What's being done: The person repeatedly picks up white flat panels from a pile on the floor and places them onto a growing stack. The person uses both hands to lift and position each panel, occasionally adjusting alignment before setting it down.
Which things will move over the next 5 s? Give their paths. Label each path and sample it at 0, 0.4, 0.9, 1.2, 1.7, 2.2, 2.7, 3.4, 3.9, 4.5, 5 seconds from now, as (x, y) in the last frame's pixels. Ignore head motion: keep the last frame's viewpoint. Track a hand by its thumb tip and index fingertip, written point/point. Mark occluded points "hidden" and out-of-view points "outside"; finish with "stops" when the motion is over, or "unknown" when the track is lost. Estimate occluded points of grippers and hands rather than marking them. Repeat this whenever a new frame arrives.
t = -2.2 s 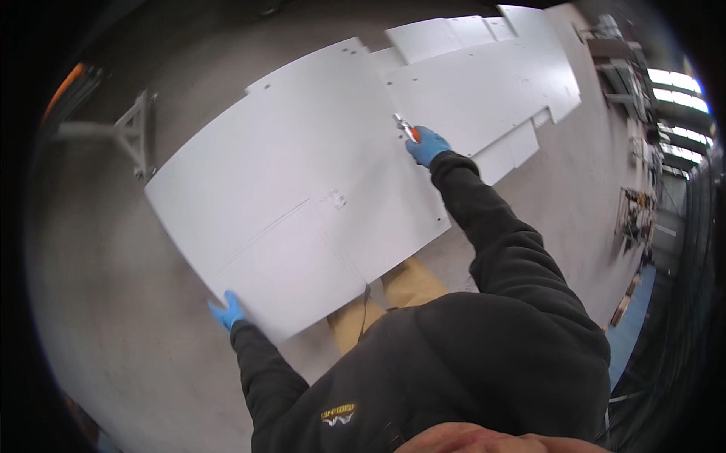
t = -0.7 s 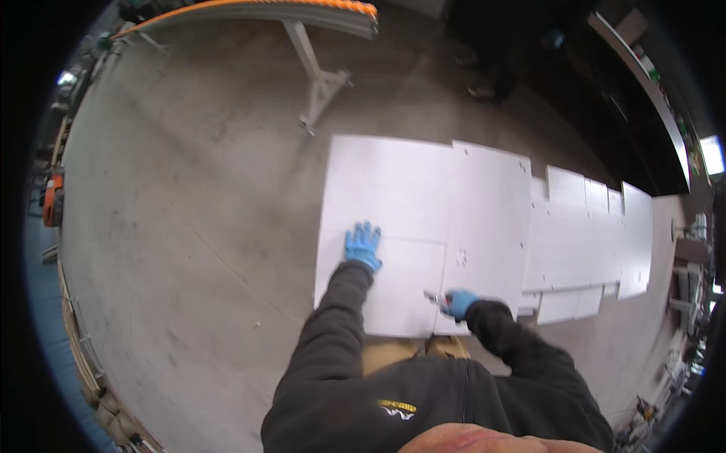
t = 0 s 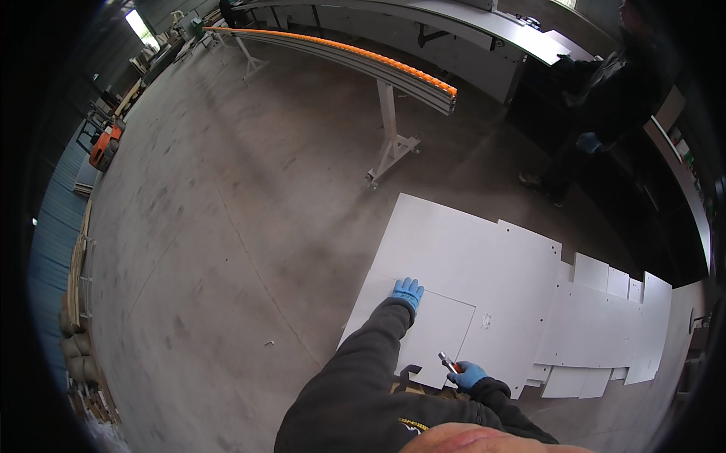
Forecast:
orange-handled metal pliers: (450, 364) (440, 371) (448, 380) (452, 386) (434, 377) (429, 378) (433, 375) stops
plain squarish white panel: (437, 247) (437, 247) (437, 247) (437, 247) (437, 247) (436, 248) (434, 250) (410, 254) (404, 273) (433, 249) (435, 254)
left hand: (415, 304)/(421, 286) (408, 325)/(412, 303) (387, 351)/(381, 326) (418, 310)/(419, 284) (401, 284)/(388, 262) (389, 243)/(375, 245) (386, 229)/(372, 244) (345, 243)/(354, 250) (340, 256)/(348, 263) (379, 225)/(376, 240) (384, 239)/(368, 247)
right hand: (448, 376)/(454, 373) (438, 383)/(446, 378) (449, 391)/(454, 386) (451, 397)/(456, 393) (433, 388)/(438, 384) (430, 389)/(437, 382) (433, 385)/(439, 378) (434, 383)/(440, 378) (440, 385)/(444, 381) (435, 385)/(442, 379) (435, 382)/(441, 377)

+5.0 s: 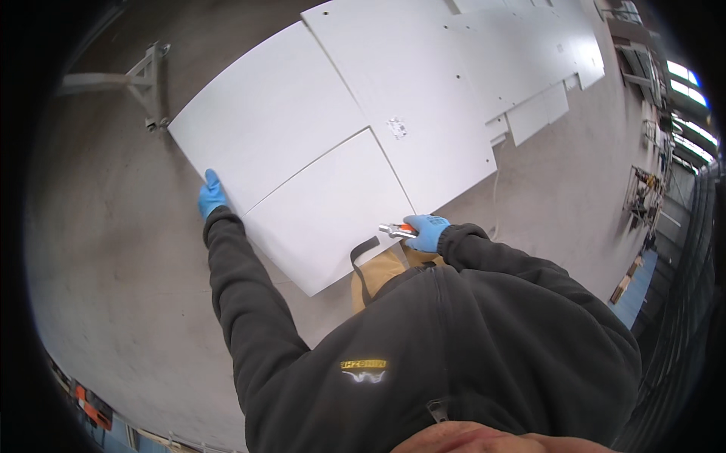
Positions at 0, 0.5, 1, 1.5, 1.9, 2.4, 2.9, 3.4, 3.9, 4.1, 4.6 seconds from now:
orange-handled metal pliers: (399, 230) (410, 228) (421, 233) (448, 216) (462, 226) (472, 222) (463, 242) (456, 250) (469, 223) (481, 190) (482, 155)
plain squarish white panel: (270, 113) (270, 117) (254, 116) (254, 116) (254, 116) (254, 116) (254, 116) (254, 116) (254, 116) (254, 116) hidden
white drilled panel with label: (414, 96) (414, 96) (414, 96) (414, 96) (414, 96) (414, 96) (414, 96) (414, 96) (414, 96) (414, 96) (423, 132)
left hand: (212, 169)/(213, 188) (306, 196)/(262, 168) (301, 198)/(259, 167) (333, 185)/(317, 145) (392, 162)/(383, 116) (387, 157)/(374, 117) (385, 218)/(360, 191) (364, 246)/(339, 221) (394, 227)/(369, 216) (399, 211)/(385, 212) (399, 207)/(388, 205)
right hand: (411, 241)/(409, 225) (420, 239)/(419, 224) (430, 244)/(429, 231) (454, 231)/(454, 221) (468, 239)/(468, 227) (479, 237)/(477, 224) (470, 256)/(468, 242) (465, 262)/(462, 250) (474, 235)/(471, 227) (480, 202)/(476, 200) (479, 162)/(473, 159)

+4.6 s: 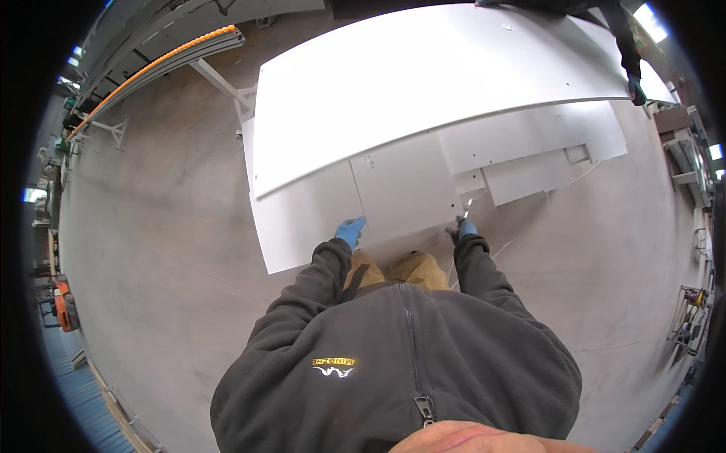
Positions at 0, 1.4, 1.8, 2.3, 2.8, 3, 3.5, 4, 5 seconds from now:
orange-handled metal pliers: (465, 213) (459, 220) (459, 218) (483, 270) (480, 327) (482, 344) (511, 365) (505, 369) (515, 336)
white drilled panel with label: (403, 176) (402, 232) (407, 225) (424, 239) (439, 252) (445, 258) (485, 280) (485, 273) (484, 240)
left hand: (362, 217)/(360, 222) (316, 257)/(326, 259) (344, 253)/(352, 262) (378, 232)/(380, 241) (389, 251)/(391, 262) (392, 265)/(392, 279) (439, 287)/(432, 302) (441, 283)/(435, 298) (433, 249)/(432, 266)
right hand: (460, 217)/(457, 216) (457, 221)/(456, 222) (451, 223)/(455, 223) (477, 280)/(479, 271) (470, 337)/(478, 328) (473, 350)/(479, 341) (499, 376)/(503, 367) (494, 377)/(499, 367) (501, 345)/(506, 332)

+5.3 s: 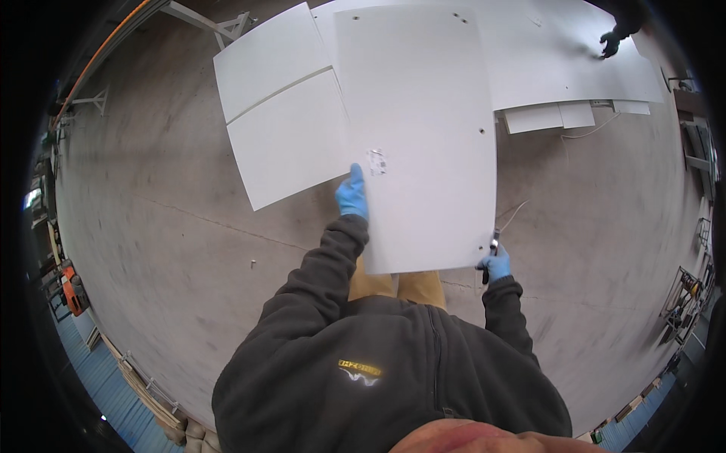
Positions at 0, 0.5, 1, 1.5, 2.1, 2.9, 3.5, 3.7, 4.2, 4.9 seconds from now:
orange-handled metal pliers: (493, 246) (408, 168) (368, 158) (356, 167) (356, 165) (409, 162) (412, 170) (411, 179) (423, 175) (498, 101)
white drilled panel with label: (422, 136) (316, 105) (288, 101) (281, 94) stops
left hand: (356, 166)/(370, 183) (266, 135)/(279, 151) (250, 135)/(252, 156) (270, 30)/(257, 24) (286, 24)/(273, 29) (290, 123)/(273, 112) (308, 156)/(294, 143) (305, 167)/(293, 156) (305, 144)/(291, 136) (381, 116)/(361, 93)
right hand: (480, 260)/(484, 246) (401, 184)/(403, 173) (366, 175)/(373, 165) (358, 174)/(367, 170) (355, 172)/(365, 169) (405, 178)/(412, 171) (413, 188)/(419, 176) (412, 198)/(420, 185) (425, 198)/(432, 184) (489, 113)/(495, 110)

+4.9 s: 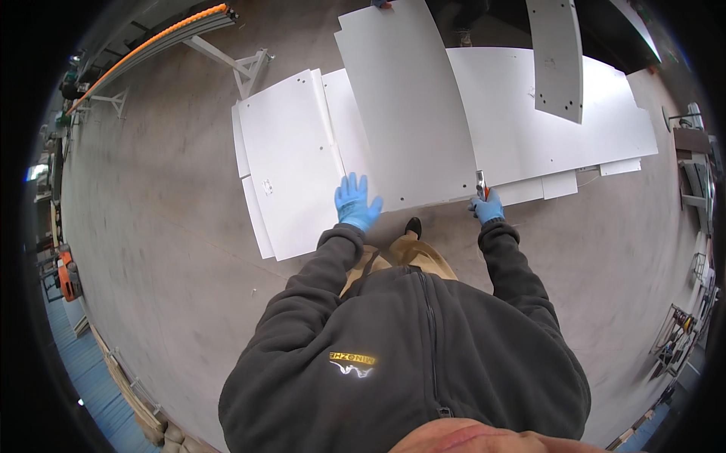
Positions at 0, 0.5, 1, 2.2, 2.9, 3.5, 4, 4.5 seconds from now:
orange-handled metal pliers: (482, 187) (452, 157) (433, 155) (512, 159) (486, 139) (468, 130) (467, 131) (452, 86)
wide white panel with two holes: (408, 108) (389, 112) (376, 111) (372, 115) stops
narrow white drilled panel: (557, 57) (557, 57) (557, 57) (474, 102) (466, 103) (442, 97) stops
left hand: (378, 200)/(362, 177) (398, 213)/(388, 185) (384, 212)/(369, 185) (363, 197)/(347, 174) (385, 200)/(366, 168) (363, 188)/(331, 170) (358, 185)/(333, 161) (440, 188)/(442, 156)
right hand: (472, 199)/(478, 194) (448, 166)/(459, 163) (429, 166)/(440, 164) (505, 164)/(521, 162) (483, 145)/(493, 144) (465, 136)/(473, 132) (463, 137)/(473, 136) (448, 92)/(454, 88)

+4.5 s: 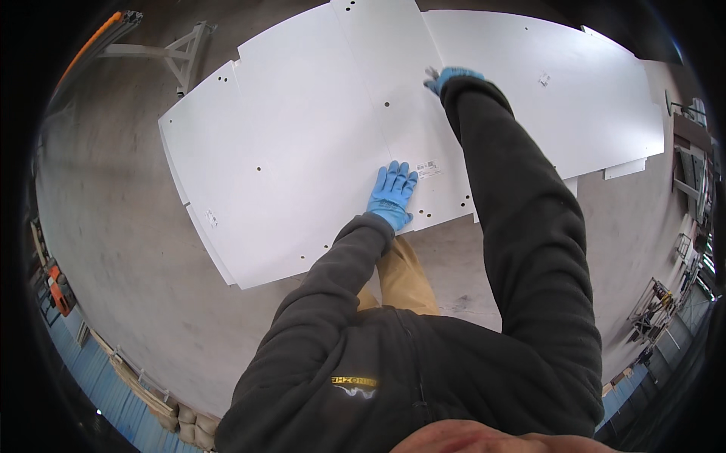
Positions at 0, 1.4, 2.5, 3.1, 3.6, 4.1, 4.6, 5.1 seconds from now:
orange-handled metal pliers: (432, 75) (425, 141) (463, 120) (497, 83) (526, 90) (525, 90) (453, 159) (246, 116)
plain rectangular white panel: hidden (580, 88) (580, 88) (580, 88) (513, 75) (500, 76) (469, 58) (469, 58)
left hand: (411, 214)/(414, 174) (396, 223)/(399, 185) (414, 212)/(399, 171) (410, 215)/(395, 175) (410, 214)/(394, 175) (411, 213)/(397, 175) (402, 206)/(376, 174) (303, 232)/(267, 221)
right hand: (426, 84)/(434, 75) (420, 148)/(434, 168) (459, 109)/(482, 131) (495, 98)/(494, 98) (520, 101)/(531, 97) (519, 102)/(530, 97) (447, 159)/(462, 173) (232, 120)/(261, 118)

